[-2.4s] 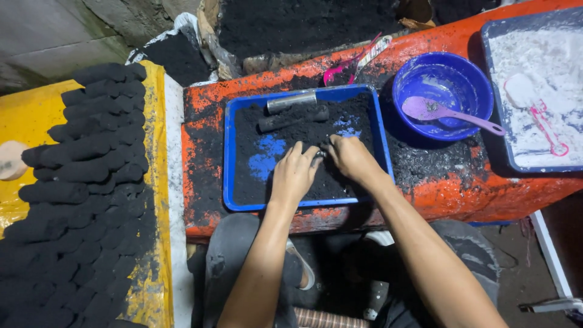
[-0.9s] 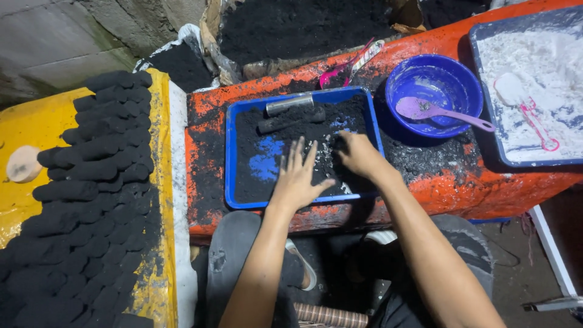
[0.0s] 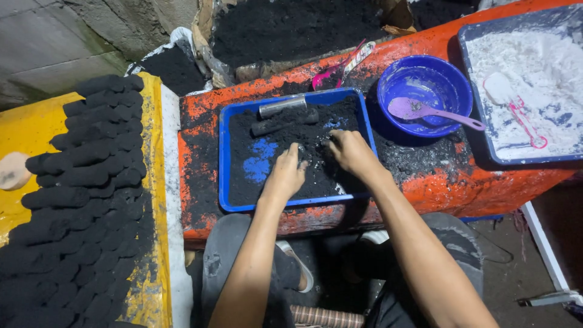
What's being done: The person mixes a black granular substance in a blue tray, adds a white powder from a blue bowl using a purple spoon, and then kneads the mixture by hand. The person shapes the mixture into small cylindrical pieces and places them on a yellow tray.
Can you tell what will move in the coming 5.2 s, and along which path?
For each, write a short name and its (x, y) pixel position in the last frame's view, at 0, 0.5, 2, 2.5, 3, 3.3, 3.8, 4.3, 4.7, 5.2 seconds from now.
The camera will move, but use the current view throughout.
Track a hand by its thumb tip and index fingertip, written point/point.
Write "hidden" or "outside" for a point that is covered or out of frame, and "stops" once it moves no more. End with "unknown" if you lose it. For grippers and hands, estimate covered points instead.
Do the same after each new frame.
black granular mixture: (313, 157) (309, 158) (306, 162) (313, 163) (308, 163) (310, 164) (311, 167) (308, 161) (308, 158) (300, 155)
left hand: (305, 165)/(299, 150) (309, 160)/(295, 173) (318, 189)/(293, 141) (306, 169)/(308, 149) (303, 157)/(297, 151) (294, 160)/(296, 151) (298, 163)/(293, 154) (301, 152)/(294, 155) (296, 157)/(295, 149) (311, 154)/(285, 143)
right hand: (330, 146)/(329, 137) (327, 148)/(325, 141) (317, 152)/(315, 140) (326, 174)/(323, 150) (313, 161)/(317, 159) (330, 158)/(330, 147) (339, 185)/(344, 178) (313, 153)/(318, 152) (323, 150)/(323, 141) (302, 173)/(301, 133)

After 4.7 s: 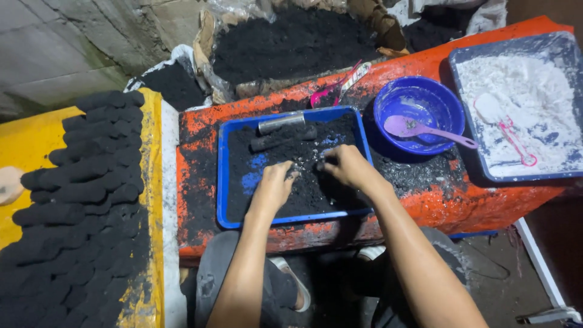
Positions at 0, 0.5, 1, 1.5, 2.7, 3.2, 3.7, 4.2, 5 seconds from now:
black granular mixture: (307, 175) (300, 172) (301, 167) (306, 173) (303, 170) (300, 158) (302, 174) (314, 171) (310, 176)
left hand: (296, 174)/(294, 166) (311, 171)/(285, 160) (292, 160)/(288, 154) (292, 166)/(291, 160) (289, 168)/(274, 151) (302, 158)/(294, 146) (288, 159)/(281, 163) (318, 189)/(317, 162) (297, 176)/(290, 145)
right hand: (322, 167)/(322, 158) (301, 190)/(300, 150) (310, 163)/(303, 146) (323, 160)/(320, 145) (314, 160)/(321, 132) (298, 162)/(300, 141) (320, 160)/(316, 142) (326, 154)/(325, 139) (329, 149)/(337, 160)

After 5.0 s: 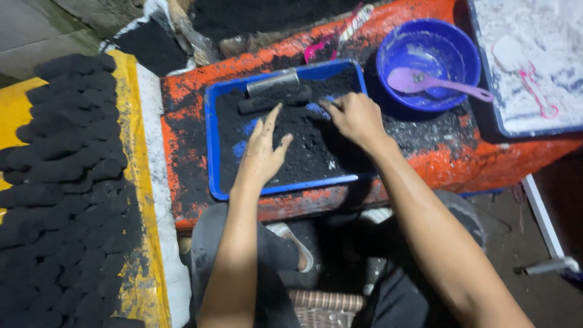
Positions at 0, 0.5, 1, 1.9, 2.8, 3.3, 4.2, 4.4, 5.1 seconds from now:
black granular mixture: (304, 139) (303, 142) (293, 126) (301, 144) (301, 144) (299, 148) (301, 145) (304, 141) (305, 141)
left hand: (289, 140)/(279, 105) (312, 163)/(274, 136) (293, 125)/(283, 109) (287, 130)/(280, 131) (283, 131)/(277, 152) (281, 145)/(275, 132) (289, 131)/(279, 134) (316, 161)/(287, 120) (292, 124)/(283, 128)
right hand: (325, 108)/(334, 120) (324, 171)/(321, 115) (301, 133)/(295, 106) (318, 120)/(320, 117) (332, 148)/(339, 134) (324, 144)/(329, 146) (315, 130)/(320, 131) (317, 126)/(318, 117) (323, 128)/(319, 115)

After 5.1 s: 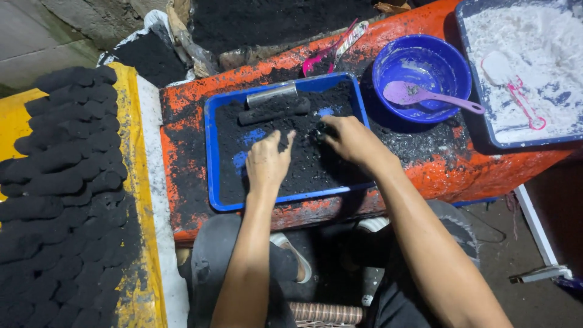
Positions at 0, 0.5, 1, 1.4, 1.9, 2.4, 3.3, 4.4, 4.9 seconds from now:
black granular mixture: (306, 153) (304, 157) (303, 153) (298, 154) (292, 153) (299, 152) (301, 153) (299, 153) (296, 154)
left hand: (293, 136)/(284, 139) (290, 143)/(282, 151) (287, 148)/(284, 144) (285, 143)/(278, 148) (265, 137)/(265, 137) (287, 169)/(280, 146) (288, 148)/(284, 143) (286, 152)/(280, 150) (283, 150)/(281, 141)
right hand: (323, 141)/(319, 127) (334, 168)/(333, 160) (318, 136)/(317, 130) (309, 174)/(309, 125) (309, 143)/(309, 137) (320, 129)/(318, 114) (321, 133)/(318, 124) (302, 156)/(309, 141) (304, 132)/(307, 130)

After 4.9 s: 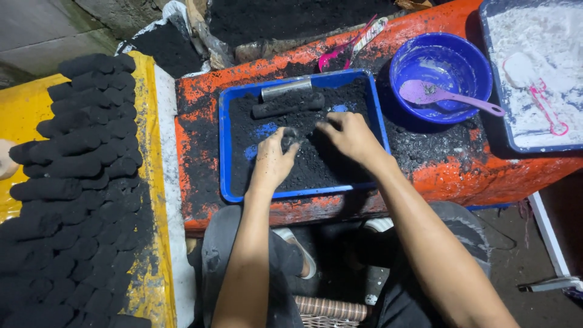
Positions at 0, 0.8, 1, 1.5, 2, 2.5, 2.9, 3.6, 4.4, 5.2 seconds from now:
black granular mixture: (311, 148) (312, 147) (312, 147) (293, 151) (310, 146) (322, 146) (316, 147) (315, 147) stops
left hand: (298, 143)/(297, 135) (301, 145)/(299, 139) (301, 142)/(294, 144) (285, 134)/(281, 134) (326, 186)/(287, 138) (314, 151)/(315, 130) (299, 129)/(294, 135) (297, 138)/(291, 140) (298, 136)/(294, 134) (303, 138)/(308, 133)
right hand: (321, 126)/(324, 124) (328, 131)/(325, 117) (323, 129)/(324, 112) (303, 158)/(290, 138) (310, 124)/(313, 115) (328, 114)/(335, 126) (327, 121)/(329, 112) (326, 122)/(318, 116) (317, 122)/(326, 135) (323, 137)/(321, 130)

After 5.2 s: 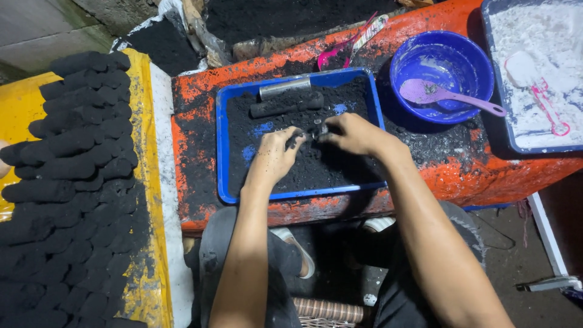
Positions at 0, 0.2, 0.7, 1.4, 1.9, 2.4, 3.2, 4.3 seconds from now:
black granular mixture: (310, 148) (311, 147) (318, 151) (311, 148) (310, 149) (294, 153) (310, 148) (313, 150)
left hand: (301, 141)/(306, 135) (301, 138)/(299, 137) (313, 154)/(314, 133) (300, 144)/(295, 131) (301, 136)/(294, 149) (290, 129)/(281, 131) (318, 160)/(274, 133) (293, 138)/(285, 132)
right hand: (321, 139)/(319, 131) (329, 135)/(328, 136) (332, 154)/(319, 131) (322, 133)/(319, 119) (321, 129)/(322, 131) (300, 170)/(288, 132) (334, 124)/(331, 119) (357, 155)/(357, 140)

